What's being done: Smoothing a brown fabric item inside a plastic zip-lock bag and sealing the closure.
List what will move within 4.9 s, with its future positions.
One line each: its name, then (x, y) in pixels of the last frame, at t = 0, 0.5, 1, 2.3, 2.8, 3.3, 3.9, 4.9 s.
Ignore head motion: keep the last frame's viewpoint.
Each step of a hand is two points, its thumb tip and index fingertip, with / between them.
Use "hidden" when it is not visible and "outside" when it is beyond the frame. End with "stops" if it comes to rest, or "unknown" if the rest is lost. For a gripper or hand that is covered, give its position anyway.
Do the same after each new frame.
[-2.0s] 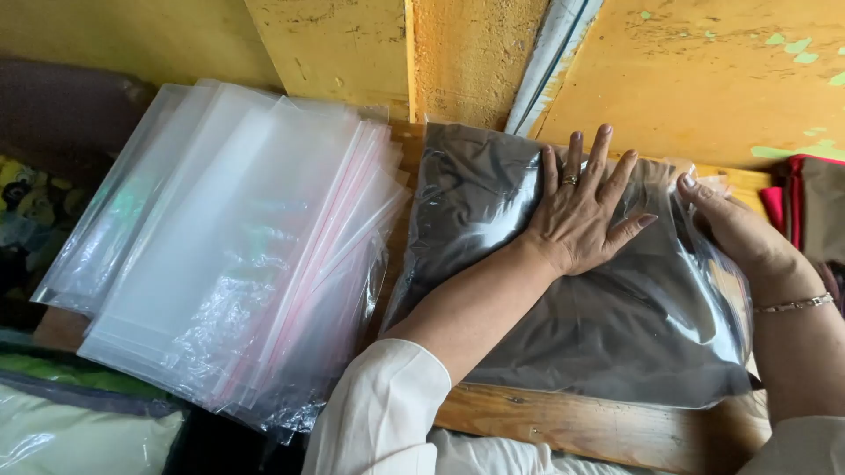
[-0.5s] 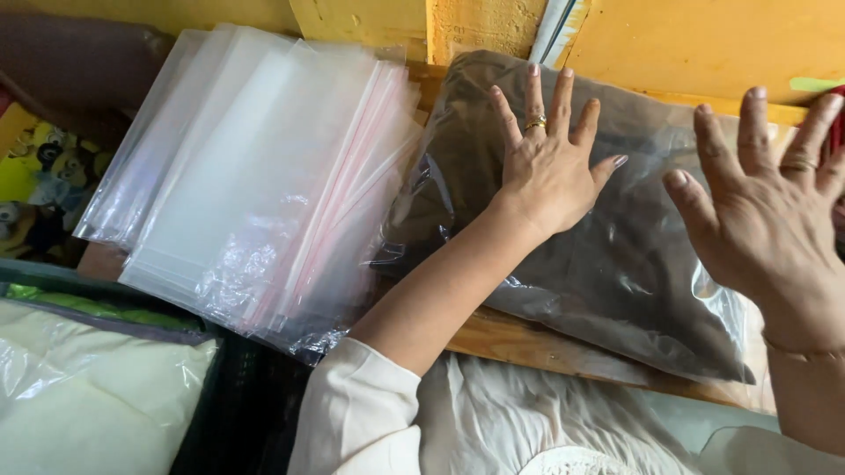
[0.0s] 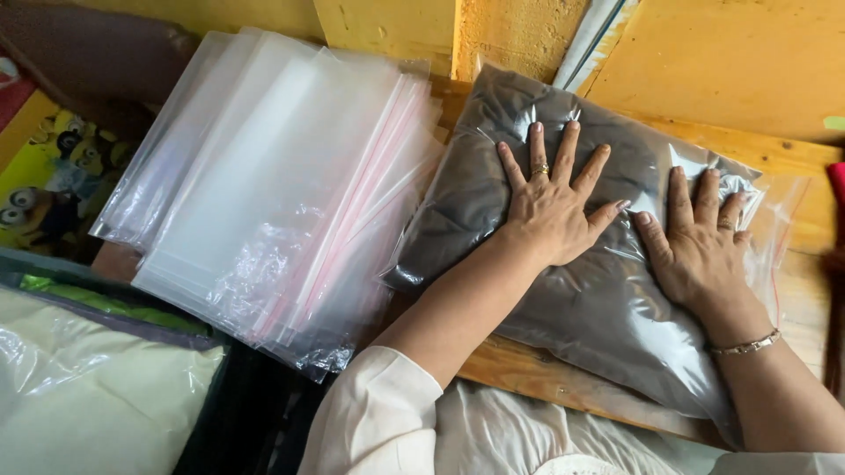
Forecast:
clear zip-lock bag with brown fabric: (588, 244) (582, 242) (592, 247) (590, 246) (598, 238) (594, 233) (591, 240) (608, 244)
black and red feather duster: hidden outside outside outside outside outside outside (651, 205)
left hand: (625, 200)/(604, 142) (620, 198)/(597, 144) (624, 159)/(590, 151) (588, 147)/(574, 96) (593, 193)/(572, 129) (580, 254)/(540, 174) (550, 254)/(527, 184) (557, 261)/(515, 189)
right hand: (636, 213)/(677, 168) (628, 207)/(666, 164) (677, 170)/(680, 153) (606, 223)/(639, 155) (791, 302)/(811, 241) outside (836, 257)/(831, 255) (639, 234)/(630, 220)

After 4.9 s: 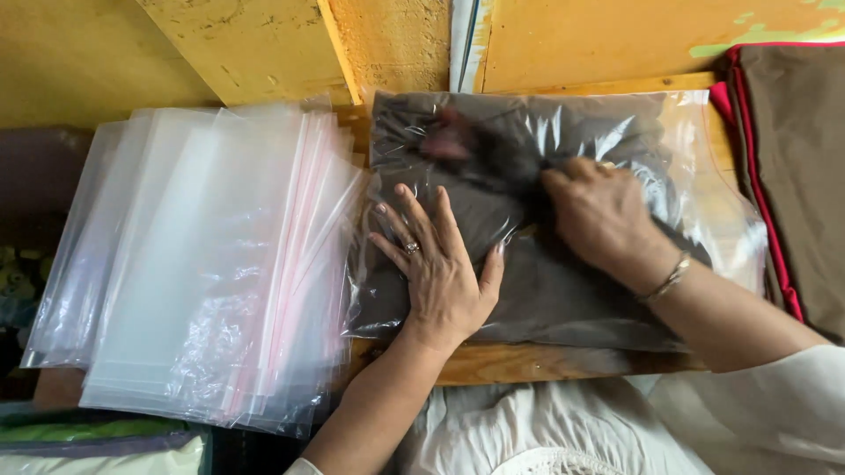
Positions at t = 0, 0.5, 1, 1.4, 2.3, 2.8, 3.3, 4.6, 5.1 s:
clear zip-lock bag with brown fabric: (535, 222) (542, 217) (532, 224) (548, 216) (542, 224) (541, 222) (541, 216) (507, 234) (500, 234)
black and red feather duster: (535, 185) (512, 252) (723, 246) (507, 224) (695, 216) (662, 226) outside outside outside
left hand: (497, 250)/(435, 196) (464, 227)/(404, 161) (517, 240)/(480, 181) (512, 274)/(436, 188) (537, 260)/(492, 184) (536, 260)/(491, 182) (542, 250)/(498, 186) (686, 232)/(667, 163) (673, 249)/(656, 172)
right hand: (564, 201)/(553, 190) (518, 253)/(521, 243) (719, 242)/(726, 248) (506, 259)/(492, 218) (697, 213)/(695, 216) (668, 243)/(650, 209) outside (692, 353)/(688, 354) (690, 351)/(707, 382)

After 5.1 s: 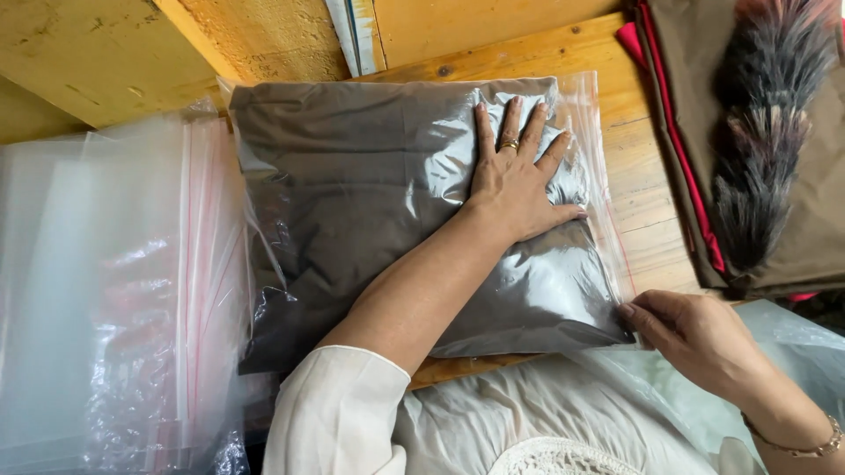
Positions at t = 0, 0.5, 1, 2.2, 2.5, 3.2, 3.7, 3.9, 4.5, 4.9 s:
left hand: (592, 212)/(569, 131) (593, 211)/(571, 131) (595, 208)/(569, 129) (597, 216)/(563, 131) (594, 218)/(563, 132) (594, 218)/(564, 139) (607, 200)/(581, 104) (615, 185)/(588, 88) (587, 65)/(564, 29) (581, 44)/(569, 47)
right hand: (622, 311)/(641, 339) (643, 298)/(638, 311) (629, 321)/(634, 320) (625, 339)/(629, 289) (645, 267)/(641, 208) (569, 86)/(572, 85) (583, 57)/(587, 69) (587, 49)/(592, 64) (585, 36)/(592, 29) (579, 65)/(581, 75)

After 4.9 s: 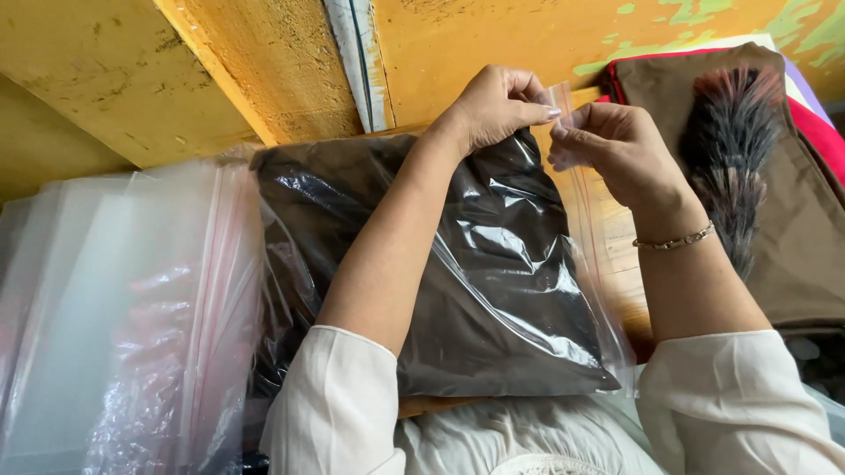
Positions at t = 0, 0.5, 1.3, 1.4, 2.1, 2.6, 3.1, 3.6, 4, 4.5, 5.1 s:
clear zip-lock bag with brown fabric: (429, 267) (422, 270) (421, 273) (422, 274) (420, 272) (421, 272) (421, 272) (422, 272) (422, 273) (409, 268) (407, 266)
left hand: (557, 112)/(547, 114) (544, 116)/(534, 123) (540, 129)/(526, 136) (540, 130)/(526, 137) (531, 128)/(521, 131) (538, 143)/(524, 150) (534, 134)/(522, 143) (529, 116)/(518, 130) (522, 114)/(506, 133) (513, 97)/(495, 115) (509, 81)/(492, 100)
right hand: (553, 129)/(557, 137) (543, 135)/(545, 142) (533, 140)/(536, 148) (536, 141)/(538, 148) (536, 159)/(541, 166) (535, 160)/(538, 162) (533, 163)/(537, 157) (532, 162)/(538, 166) (538, 195)/(553, 207) (573, 283)/(583, 290) (605, 355)/(620, 366)

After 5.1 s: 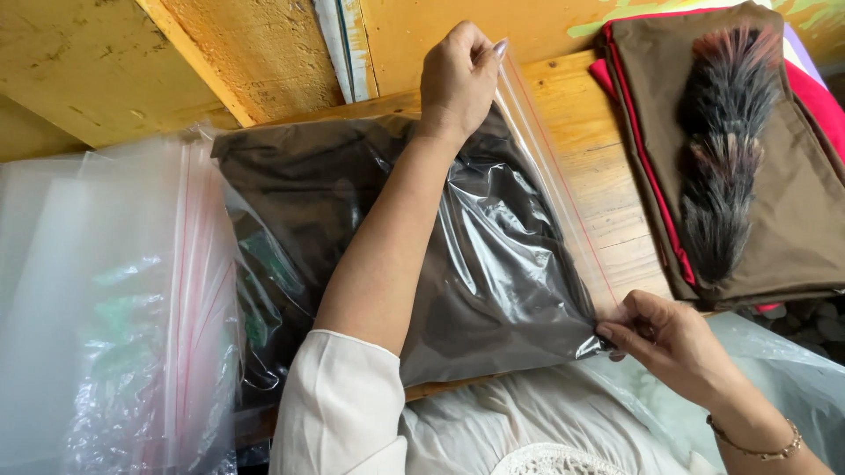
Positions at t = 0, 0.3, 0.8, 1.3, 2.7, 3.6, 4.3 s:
clear zip-lock bag with brown fabric: (399, 248) (426, 240) (424, 247) (281, 217) (265, 228) stops
left hand: (504, 43)/(486, 65) (487, 104)/(434, 65) (346, 183)/(344, 168) unknown
right hand: (604, 331)/(619, 341) (612, 305)/(617, 306) (591, 324)/(595, 326) (452, 350)/(427, 321) (446, 127)/(456, 142) (442, 163)/(449, 181) (449, 138)/(453, 146)

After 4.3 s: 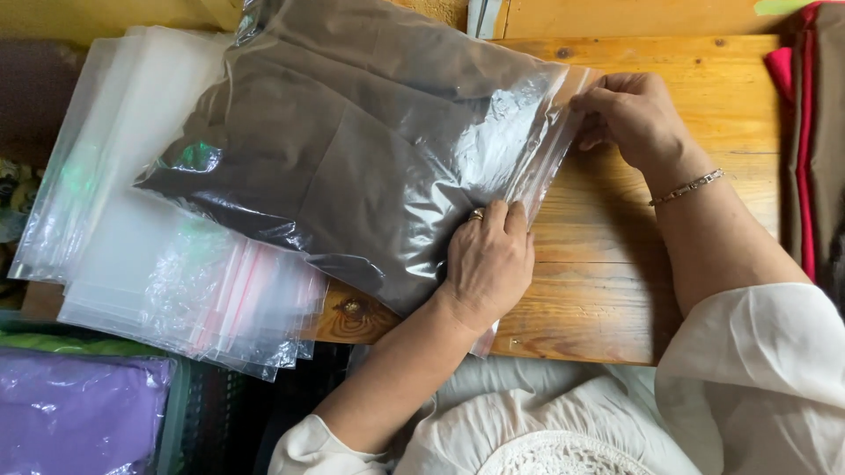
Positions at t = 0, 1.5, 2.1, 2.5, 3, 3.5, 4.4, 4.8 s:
clear zip-lock bag with brown fabric: (363, 152) (378, 154) (384, 167) (408, 169) (638, 113) (618, 138) (589, 164) (578, 169)
left hand: (526, 234)/(520, 213) (509, 232)/(522, 248) (534, 279)/(552, 281) (529, 299)/(538, 315) (532, 266)/(545, 278) (476, 238)/(473, 250) (413, 241)/(407, 222) (421, 229)/(414, 236)
right hand: (573, 101)/(575, 111) (592, 95)/(592, 100) (504, 87)/(529, 37) (487, 123)/(497, 81) (731, 115)/(827, 91) (575, 294)/(587, 269) (499, 265)/(492, 257) (493, 257)/(495, 261)

